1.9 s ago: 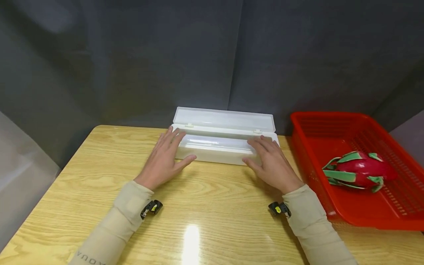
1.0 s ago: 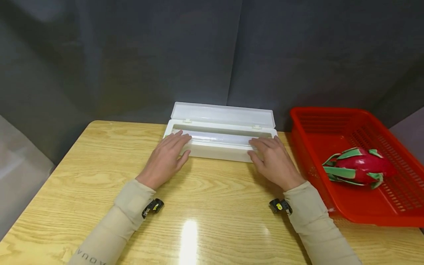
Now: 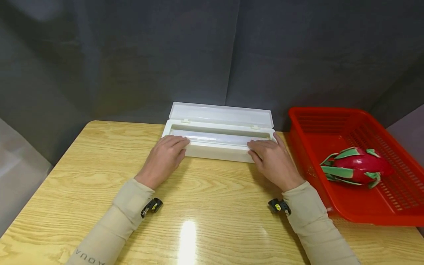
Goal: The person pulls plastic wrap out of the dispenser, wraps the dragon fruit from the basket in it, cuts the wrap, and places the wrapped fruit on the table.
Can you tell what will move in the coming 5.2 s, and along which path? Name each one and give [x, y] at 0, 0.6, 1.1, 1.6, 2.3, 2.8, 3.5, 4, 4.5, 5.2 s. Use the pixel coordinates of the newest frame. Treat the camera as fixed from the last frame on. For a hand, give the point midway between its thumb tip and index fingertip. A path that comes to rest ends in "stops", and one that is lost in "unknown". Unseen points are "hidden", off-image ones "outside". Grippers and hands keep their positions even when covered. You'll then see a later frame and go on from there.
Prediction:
left hand: [195, 146] [193, 145] [192, 142] [195, 141] [194, 139] [189, 138] [188, 142] [190, 139] stops
right hand: [254, 149] [255, 150] [255, 149] [256, 146] [257, 143] [257, 141] stops

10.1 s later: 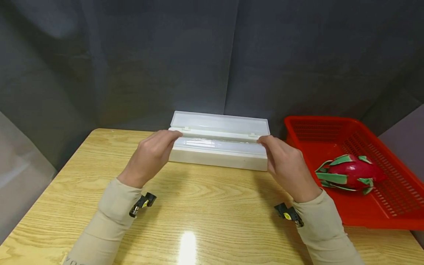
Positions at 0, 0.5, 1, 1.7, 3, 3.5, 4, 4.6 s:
right hand: [267, 145] [268, 145] [269, 146] [270, 145] [275, 145] [277, 146] [280, 146] [283, 145]

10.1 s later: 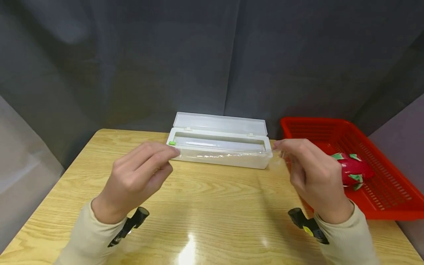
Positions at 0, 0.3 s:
right hand: [289, 149] [278, 154]

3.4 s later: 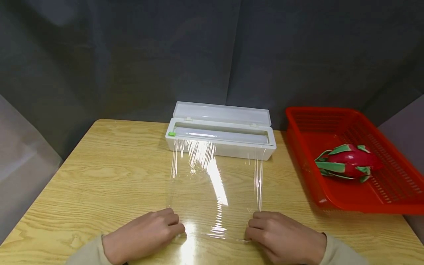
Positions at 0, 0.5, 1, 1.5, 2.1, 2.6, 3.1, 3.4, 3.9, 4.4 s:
left hand: [186, 228] [183, 232] [183, 234] [184, 228] [189, 220] [193, 196] [193, 178] [194, 179] [193, 182] [193, 185]
right hand: [256, 237] [256, 240] [252, 241] [252, 235] [251, 233] [244, 222] [248, 206] [249, 196] [252, 190] [259, 187]

